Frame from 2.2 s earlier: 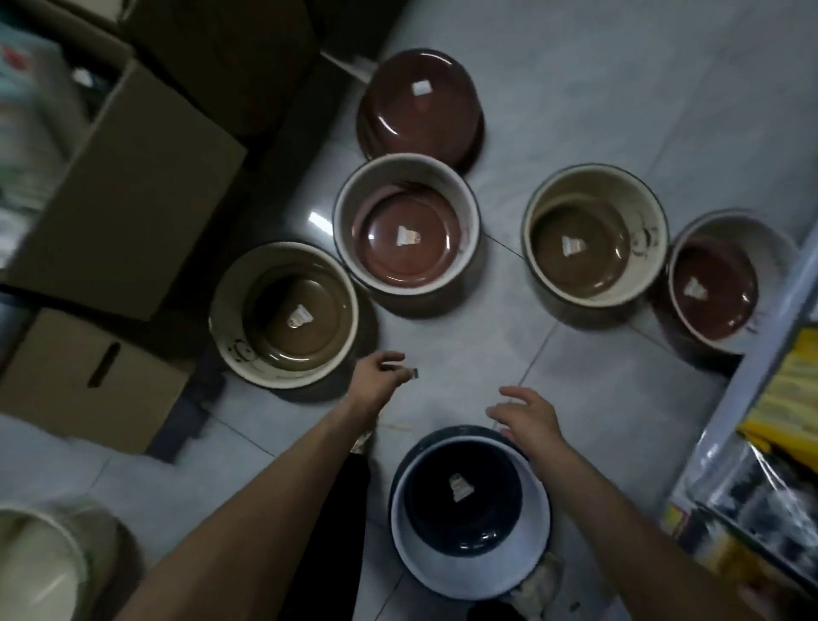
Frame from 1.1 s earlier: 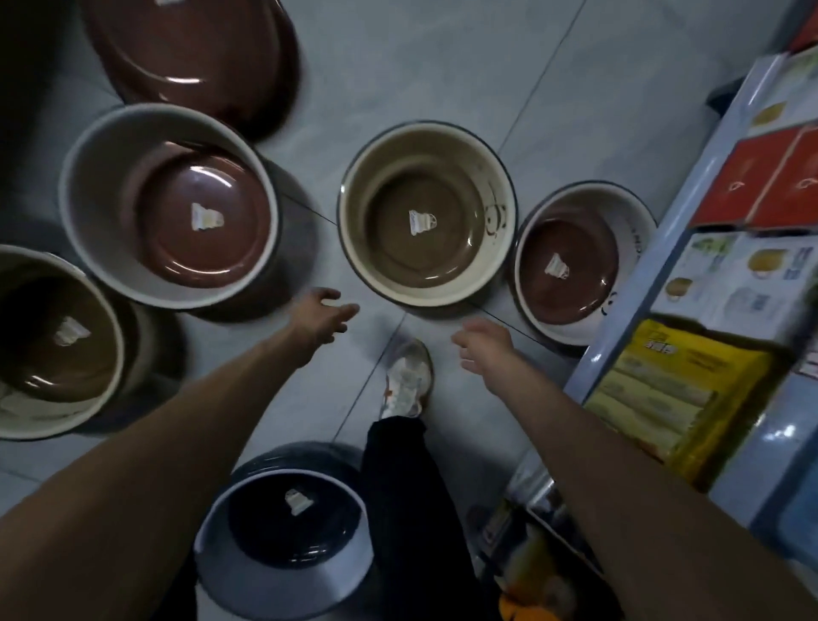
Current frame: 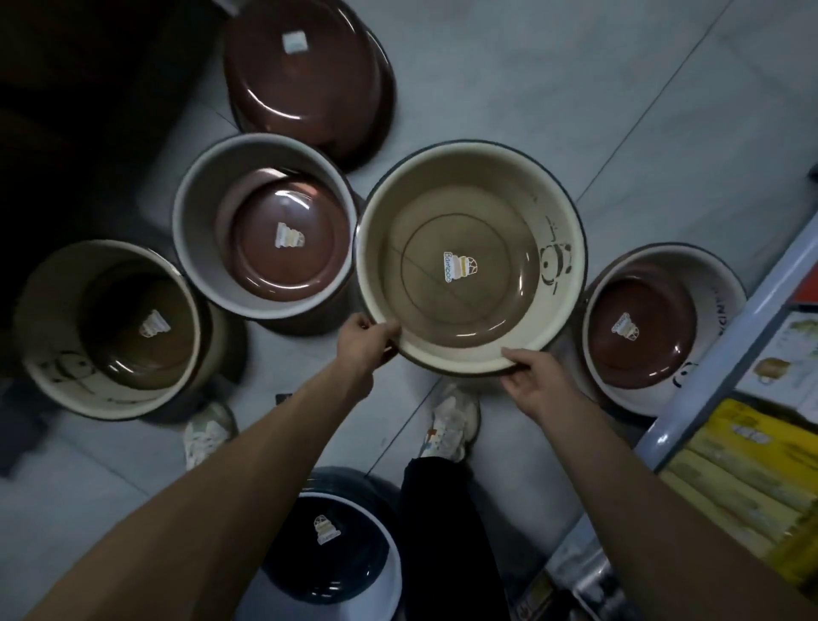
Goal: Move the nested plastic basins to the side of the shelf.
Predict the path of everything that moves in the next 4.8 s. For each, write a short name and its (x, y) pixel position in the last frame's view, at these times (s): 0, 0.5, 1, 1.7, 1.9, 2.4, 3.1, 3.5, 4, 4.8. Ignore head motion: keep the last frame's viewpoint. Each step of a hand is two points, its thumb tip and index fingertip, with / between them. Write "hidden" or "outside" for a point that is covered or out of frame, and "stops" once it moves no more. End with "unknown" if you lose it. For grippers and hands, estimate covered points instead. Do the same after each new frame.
brown panda basin with cream rim: (469, 259) (263, 302) (94, 338) (130, 320) (126, 343) (45, 522) (62, 598) stops
second brown panda basin with cream rim: (112, 329) (112, 329) (120, 335) (132, 343) (135, 346) (42, 528) hidden hidden hidden hidden
red panda basin with white rim: (267, 228) (267, 228) (267, 228) (267, 228) (267, 228) (267, 228) (267, 228) (267, 228) (247, 223) (243, 208)
left hand: (397, 330)/(384, 326) (188, 408)/(183, 389) (52, 447)/(42, 441) (108, 412)/(109, 412) (97, 438)/(102, 437) (68, 596)/(74, 589) outside outside (84, 342)/(109, 344) (197, 131)/(207, 139)
right hand: (496, 356)/(502, 341) (306, 397)/(330, 357) (154, 404)/(167, 366) (174, 361)/(201, 343) (172, 382)/(188, 359) (55, 503)/(53, 482) (26, 553)/(41, 514) outside (207, 296)/(226, 269) (292, 180)/(323, 174)

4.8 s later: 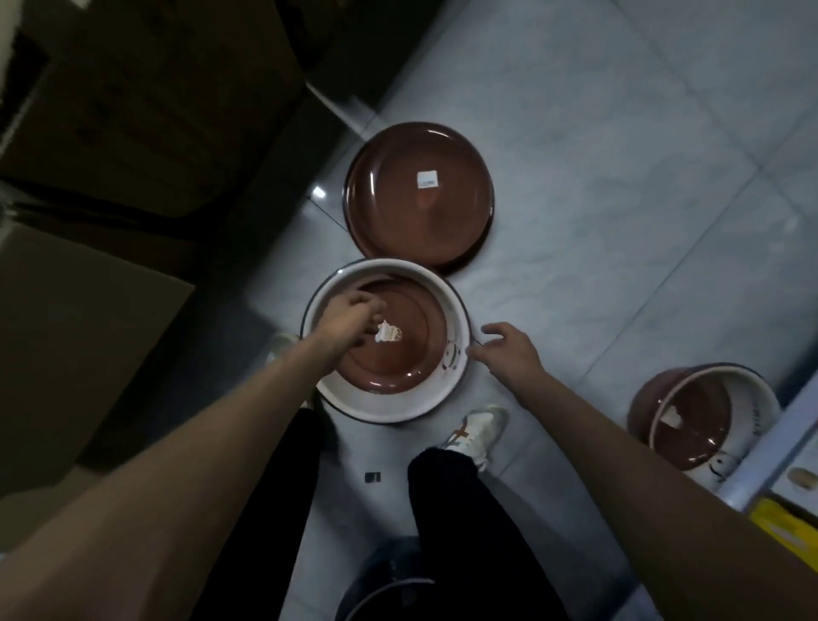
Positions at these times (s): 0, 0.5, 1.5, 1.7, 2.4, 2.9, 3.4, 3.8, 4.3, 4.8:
red panda basin with price sticker: (418, 195) (425, 196) (477, 150) (470, 176) (417, 277) (389, 334) (388, 344) (406, 347) (549, 475) (563, 520)
left hand: (381, 304)/(382, 304) (409, 206)/(372, 182) (330, 131)/(361, 166) (335, 140)/(358, 170) (286, 202)/(310, 237) (293, 323)/(298, 323) (312, 338)/(306, 332) (330, 322)/(324, 324) (518, 395)/(512, 393) (575, 457)/(566, 442)
right hand: (463, 350)/(478, 334) (459, 237)/(501, 234) (608, 231)/(587, 223) (609, 235)/(575, 225) (566, 295)/(537, 296) (458, 388)/(463, 382) (452, 399)/(458, 392) (466, 402)/(470, 395) (554, 559)/(552, 552) (529, 575)/(519, 565)

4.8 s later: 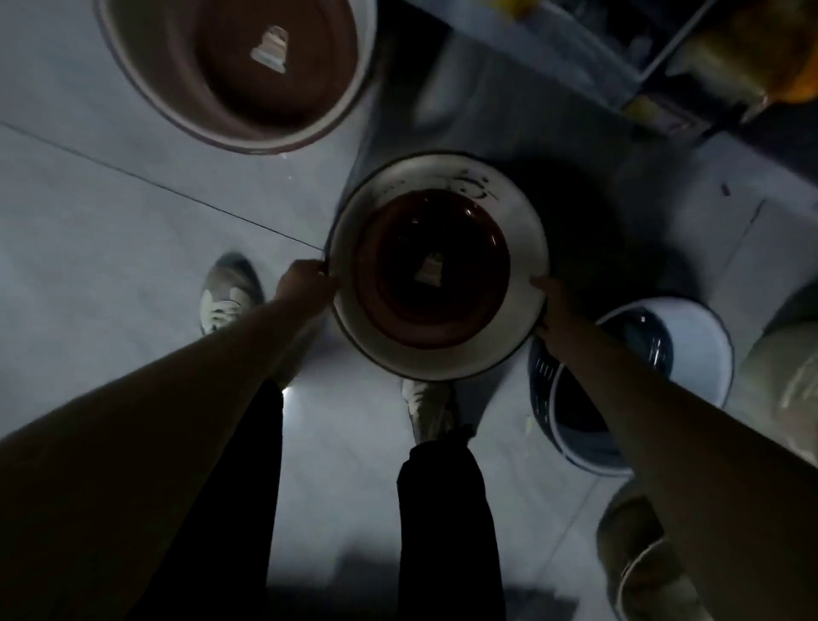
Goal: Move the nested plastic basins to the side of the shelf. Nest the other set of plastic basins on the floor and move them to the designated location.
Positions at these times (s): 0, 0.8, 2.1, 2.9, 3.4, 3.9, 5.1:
red panda basin with price sticker: (437, 266) (416, 260) hidden hidden hidden hidden hidden
red panda basin stack with white rim: (243, 58) (243, 58) (446, 272) (441, 308) stops
left hand: (340, 286)/(334, 284) (196, 122)/(199, 136) (337, 344)/(346, 320) outside unknown
right hand: (526, 281)/(522, 281) (289, 163)/(312, 177) (378, 385)/(383, 358) outside unknown

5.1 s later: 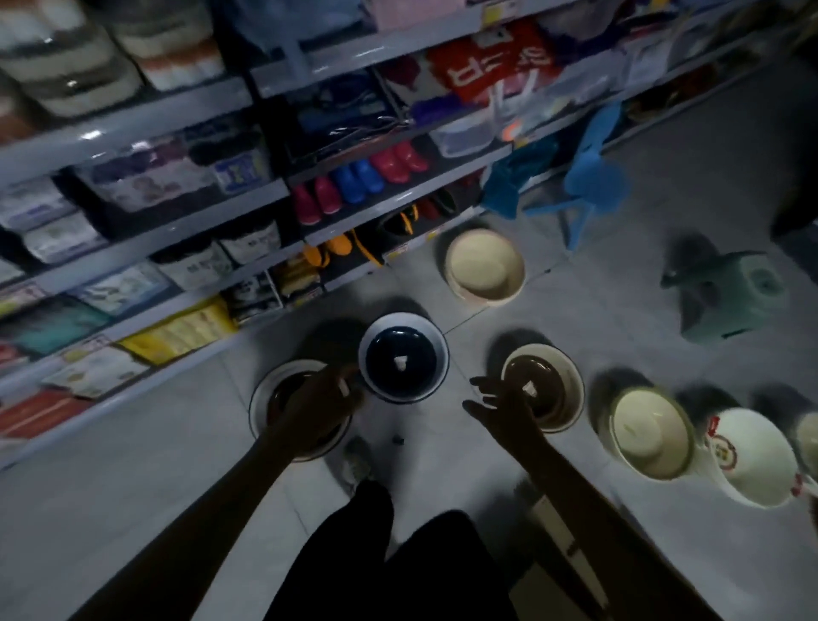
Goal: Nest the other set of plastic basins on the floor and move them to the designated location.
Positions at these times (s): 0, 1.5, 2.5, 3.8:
red panda basin stack with white rim: (299, 408) (302, 401) (387, 339) (416, 340)
left hand: (360, 391)/(361, 371) (280, 444)/(273, 451) (350, 369)/(343, 364) (390, 362)/(383, 360)
right hand: (464, 409)/(471, 385) (345, 411)/(359, 399) (423, 373)/(431, 363) (458, 384)/(464, 382)

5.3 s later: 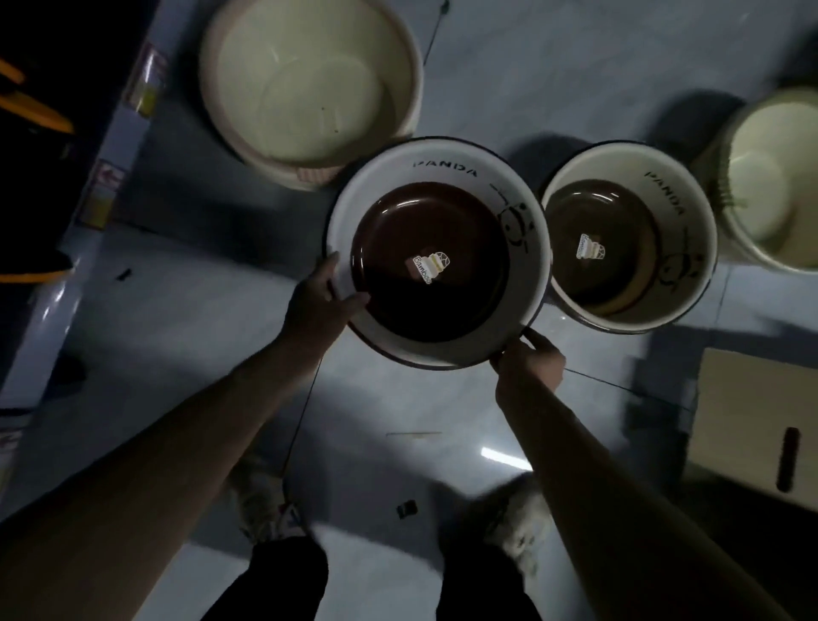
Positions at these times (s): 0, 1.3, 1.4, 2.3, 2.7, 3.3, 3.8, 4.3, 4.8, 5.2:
brown panda basin with cream rim: (624, 237) (624, 237) (624, 237) (682, 285) (677, 273) (798, 255) (770, 52) (552, 116) (544, 112) (548, 97)
second brown panda basin with cream rim: hidden hidden hidden (642, 330) (634, 317) (734, 306) (684, 161) hidden hidden hidden
red panda basin stack with white rim: (438, 253) (559, 162) (559, 162) (559, 162) (559, 162) (559, 162) (559, 162) (559, 162) (518, 195) (524, 170)
blue plastic basin stack: (545, 263) (545, 263) (545, 263) (545, 263) (545, 263) (545, 263) (545, 263) (545, 263) (507, 230) (543, 211)
left hand: (368, 291)/(341, 251) (548, 178)/(546, 148) (580, 202)/(581, 170) (625, 287)/(593, 276) (609, 275)/(597, 273) (728, 258)/(711, 255) (668, 87)/(632, 66) (480, 139)/(471, 144) (498, 173)/(493, 180) (501, 143)/(489, 164)
right hand: (504, 336)/(514, 324) (655, 195)/(663, 195) (684, 227)/(687, 225) (705, 342)/(702, 351) (702, 336)/(696, 335) outside outside/(807, 165) (583, 191)/(597, 182) (574, 195)/(581, 198) (559, 175)/(582, 174)

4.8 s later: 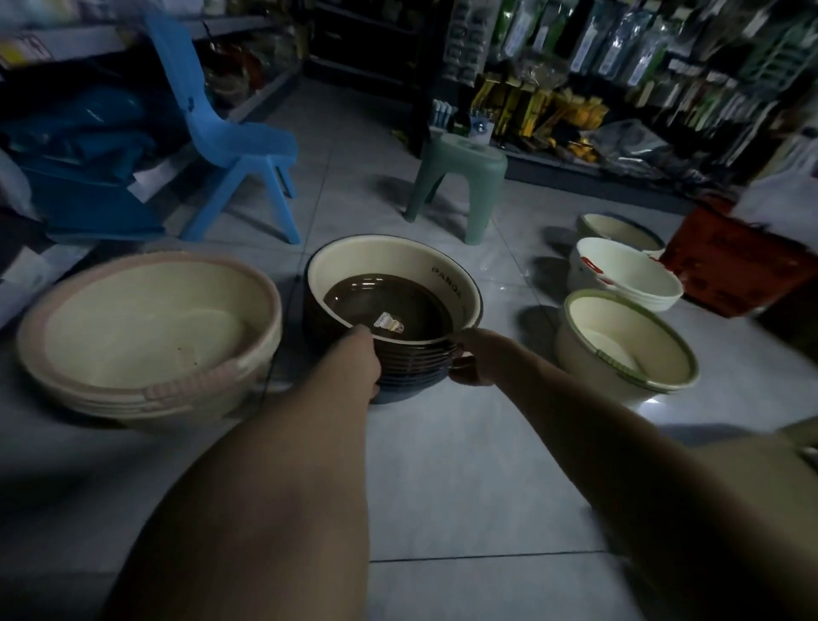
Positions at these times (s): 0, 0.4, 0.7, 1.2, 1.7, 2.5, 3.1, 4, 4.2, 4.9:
brown panda basin with cream rim: (394, 294) (394, 290) (401, 269) (422, 249) (414, 245) stops
red panda basin stack with white rim: (399, 359) (396, 344) (403, 325) (422, 295) (417, 297) (417, 297) (417, 297) hidden hidden hidden
blue plastic basin stack: (401, 388) (426, 372) (402, 354) (412, 327) (412, 323) (412, 323) (412, 323) hidden hidden hidden
cream basin stack with pink rims: (151, 335) (151, 335) (151, 335) (151, 335) (151, 335) (183, 329) (391, 95) (722, 246) (744, 263) (664, 298)
left hand: (374, 340)/(372, 353) (368, 323)/(364, 348) (392, 310)/(376, 316) (412, 320)/(384, 293) (258, 337)/(240, 336) (176, 364)/(172, 374) (412, 141)/(404, 155) (713, 251)/(696, 251) (730, 270)/(709, 273) (650, 311)/(642, 318)
right hand: (444, 344)/(451, 350) (425, 337)/(443, 336) (419, 302)/(436, 308) (443, 293)/(456, 288) (352, 342)/(356, 331) (232, 362)/(229, 361) (461, 148)/(467, 155) (756, 273)/(735, 275) (771, 288)/(747, 294) (681, 322)/(680, 336)

